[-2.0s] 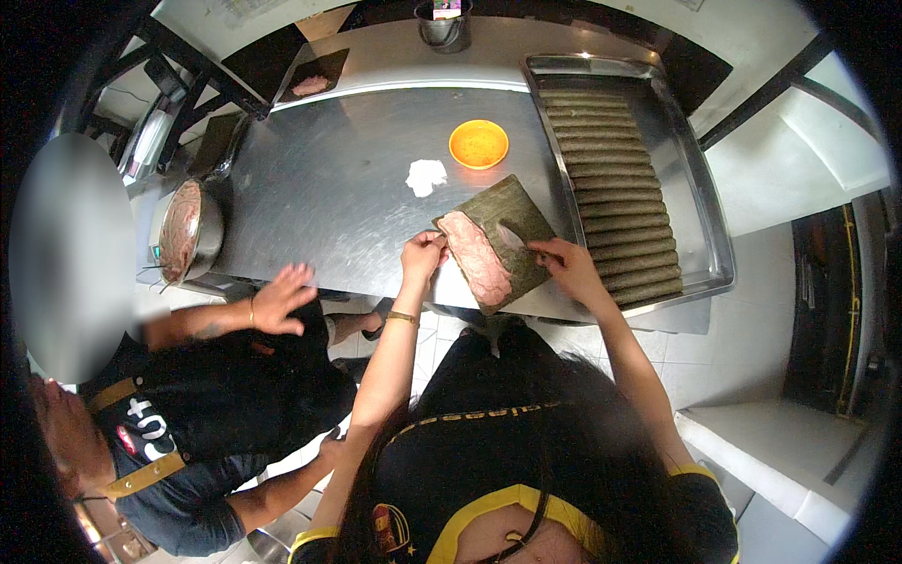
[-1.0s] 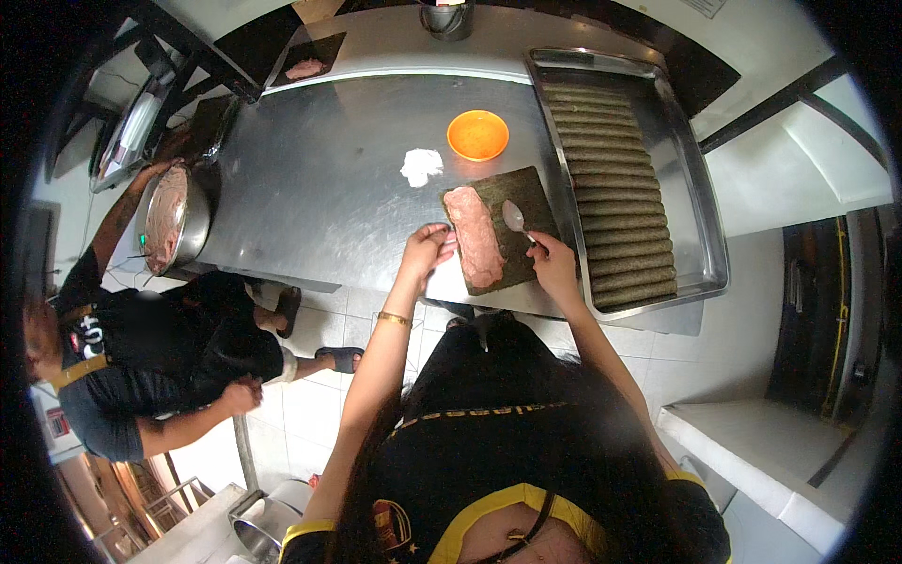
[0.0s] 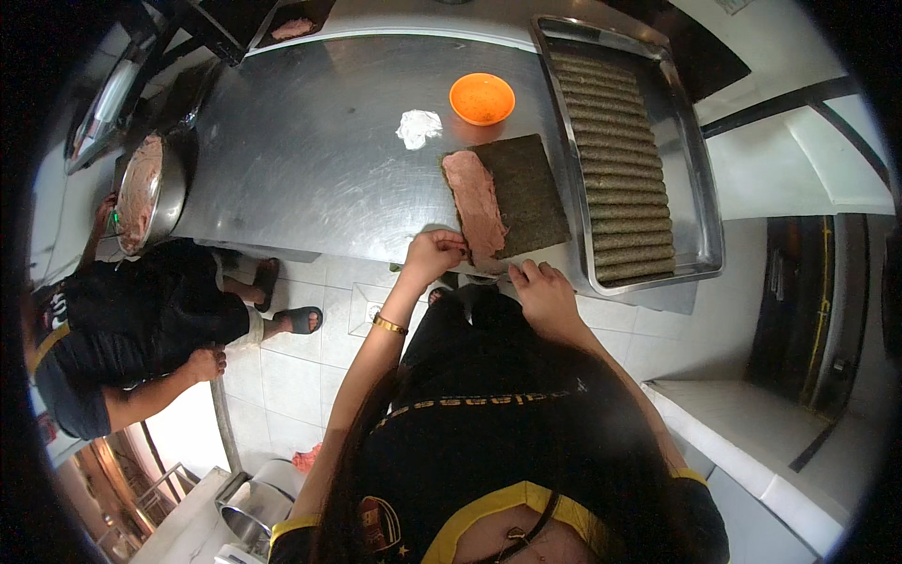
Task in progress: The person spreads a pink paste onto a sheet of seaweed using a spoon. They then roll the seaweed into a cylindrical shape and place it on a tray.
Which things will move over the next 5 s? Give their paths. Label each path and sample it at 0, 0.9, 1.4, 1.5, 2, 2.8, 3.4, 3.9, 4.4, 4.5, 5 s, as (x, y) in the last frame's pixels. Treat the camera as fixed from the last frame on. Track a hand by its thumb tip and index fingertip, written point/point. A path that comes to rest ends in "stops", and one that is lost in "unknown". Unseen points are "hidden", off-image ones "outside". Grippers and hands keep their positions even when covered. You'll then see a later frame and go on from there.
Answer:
metal spoon: (495, 274) (504, 262) (513, 206) (507, 209) (491, 167) (500, 188) (490, 180) (483, 166) (476, 166) (471, 159) (470, 156)
left hand: (459, 259)/(463, 244) (463, 253)/(461, 243) (447, 211)/(440, 192) (444, 203)/(437, 184) (449, 202)/(445, 178) (446, 201)/(447, 180) (442, 202)/(443, 181) (443, 203)/(442, 181) stops
right hand: (523, 288)/(518, 270) (539, 268)/(522, 250) (539, 232)/(525, 213) (532, 232)/(518, 214) (517, 191)/(502, 176) (526, 218)/(514, 192) (523, 181)/(508, 173) (516, 160)/(499, 154) (494, 158)/(493, 154) (490, 153)/(490, 150) (486, 152)/(486, 146)

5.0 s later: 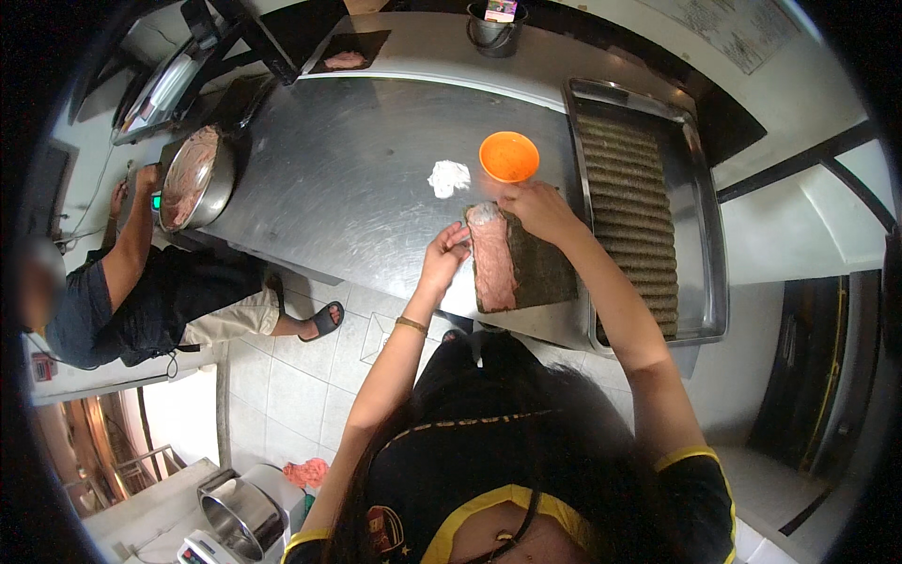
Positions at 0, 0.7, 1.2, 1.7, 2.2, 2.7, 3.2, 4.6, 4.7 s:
metal spoon: (490, 210) (494, 194) (485, 201) (493, 187) (498, 190) (486, 195) (482, 190) (514, 235) (516, 239)
left hand: (464, 247)/(460, 224) (463, 249)/(461, 223) (463, 250)/(460, 226) (465, 252)/(463, 226) (464, 252)/(462, 227) (465, 250)/(462, 226) (462, 257)/(465, 232) (460, 270)/(465, 254) (460, 271)/(465, 255)
right hand: (505, 208)/(506, 202) (512, 200)/(512, 193) (512, 195)/(501, 193) (518, 190)/(513, 188) (522, 192)/(516, 189) (507, 193)/(508, 192) (489, 170)/(494, 167) (543, 253)/(532, 238) (542, 257)/(532, 243)

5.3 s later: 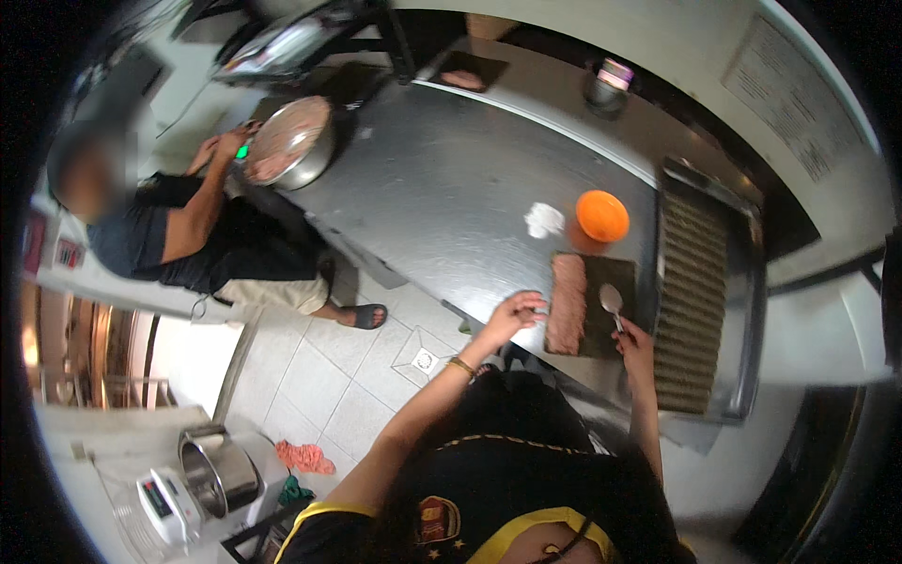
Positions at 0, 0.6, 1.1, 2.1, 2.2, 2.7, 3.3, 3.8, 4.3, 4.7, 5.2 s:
metal spoon: (613, 307) (614, 299) (619, 295) (621, 295) (619, 294) (621, 293) (621, 294) (619, 296) (619, 297) (620, 299) (625, 293)

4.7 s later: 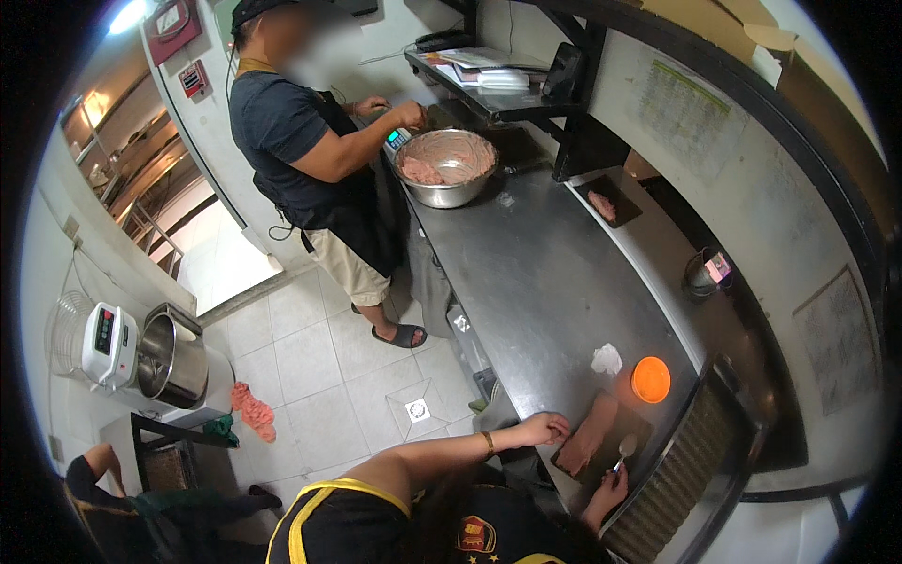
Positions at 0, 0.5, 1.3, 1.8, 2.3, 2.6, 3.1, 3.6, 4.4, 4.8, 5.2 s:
metal spoon: (624, 453) (633, 450) (620, 428) (589, 459) (589, 486) (619, 436) (598, 436) (614, 420) (584, 456) (592, 454) (600, 428)
left hand: (555, 433)/(569, 426) (557, 423)/(565, 419) (631, 403)/(634, 402) (631, 402)/(637, 399) (636, 403)/(641, 399) (568, 404)/(572, 403) (567, 415)/(571, 413) (562, 415)/(567, 419) (562, 419)/(566, 424) (561, 413)/(565, 420) (572, 401)/(576, 406)
right hand: (614, 473)/(622, 462) (619, 471)/(628, 462) (623, 451)/(625, 437) (592, 486)/(593, 470) (593, 517)/(597, 499) (616, 469)/(621, 450) (599, 466)/(604, 449) (619, 452)/(618, 433) (582, 484)/(589, 468) (593, 482)/(595, 462) (604, 459)/(606, 443)

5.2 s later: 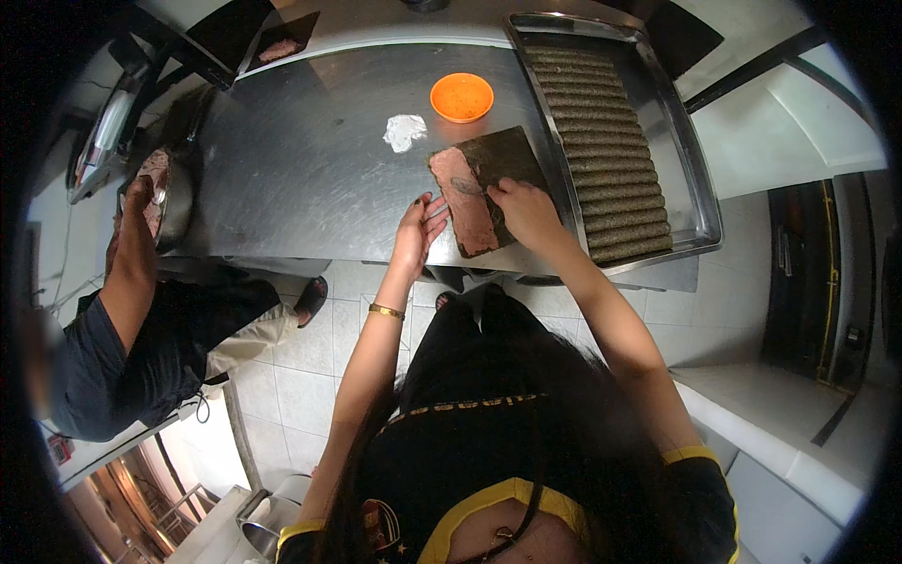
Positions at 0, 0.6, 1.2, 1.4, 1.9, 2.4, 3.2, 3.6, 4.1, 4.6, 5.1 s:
metal spoon: (472, 188) (475, 192) (454, 148) (467, 161) (453, 148) (464, 137) (455, 134) (441, 148) (462, 138) (477, 157) (515, 234)
left hand: (420, 200)/(434, 195) (413, 187)/(428, 183) (411, 183)/(425, 179) (412, 177)/(426, 173) (413, 176)/(425, 171) (412, 174)/(425, 170) (411, 175)/(425, 170) (412, 175)/(430, 170) (416, 170)/(436, 170) (417, 196)/(437, 197) (419, 202)/(437, 203)
right hand: (510, 204)/(495, 190) (507, 193)/(492, 185) (487, 151)/(471, 144) (493, 158)/(483, 152) (470, 140)/(469, 136) (483, 135)/(484, 132) (473, 126)/(478, 124) (456, 122)/(457, 118) (473, 117)/(478, 118) (508, 160)/(501, 159) (549, 246)/(534, 231)

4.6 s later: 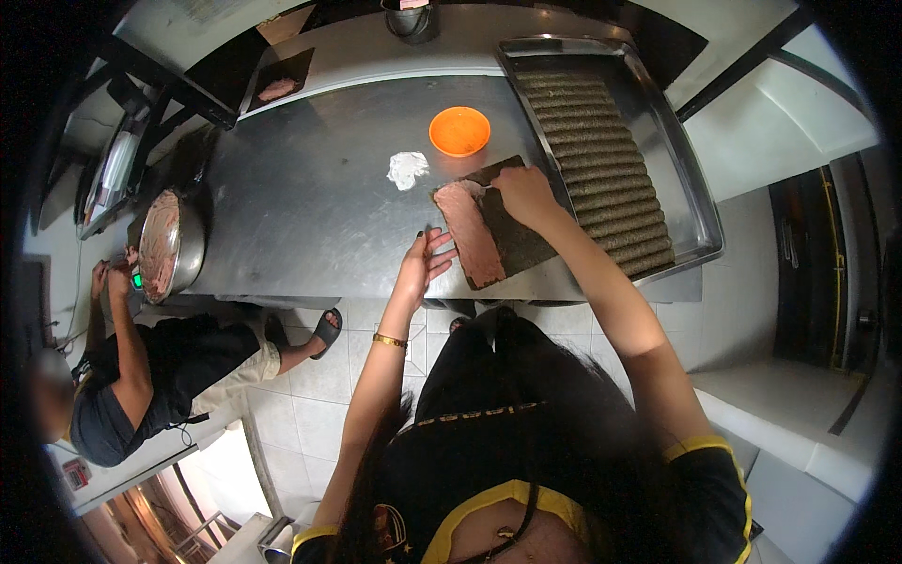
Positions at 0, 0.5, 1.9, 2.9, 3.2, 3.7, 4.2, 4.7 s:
metal spoon: (476, 189) (519, 262) (491, 277) (494, 266) (498, 282) (513, 259) (500, 283) (517, 272)
left hand: (422, 232)/(441, 231) (424, 238)/(442, 237) (431, 258)/(452, 254) (429, 261)/(452, 259) (435, 266)/(453, 262) (454, 281)/(458, 269) stops
right hand: (507, 190)/(500, 189) (552, 271)/(537, 258) (517, 284)/(513, 270) (524, 274)/(520, 262) (531, 288)/(521, 274) (544, 269)/(536, 257) (531, 291)/(522, 277) (548, 280)/(540, 267)

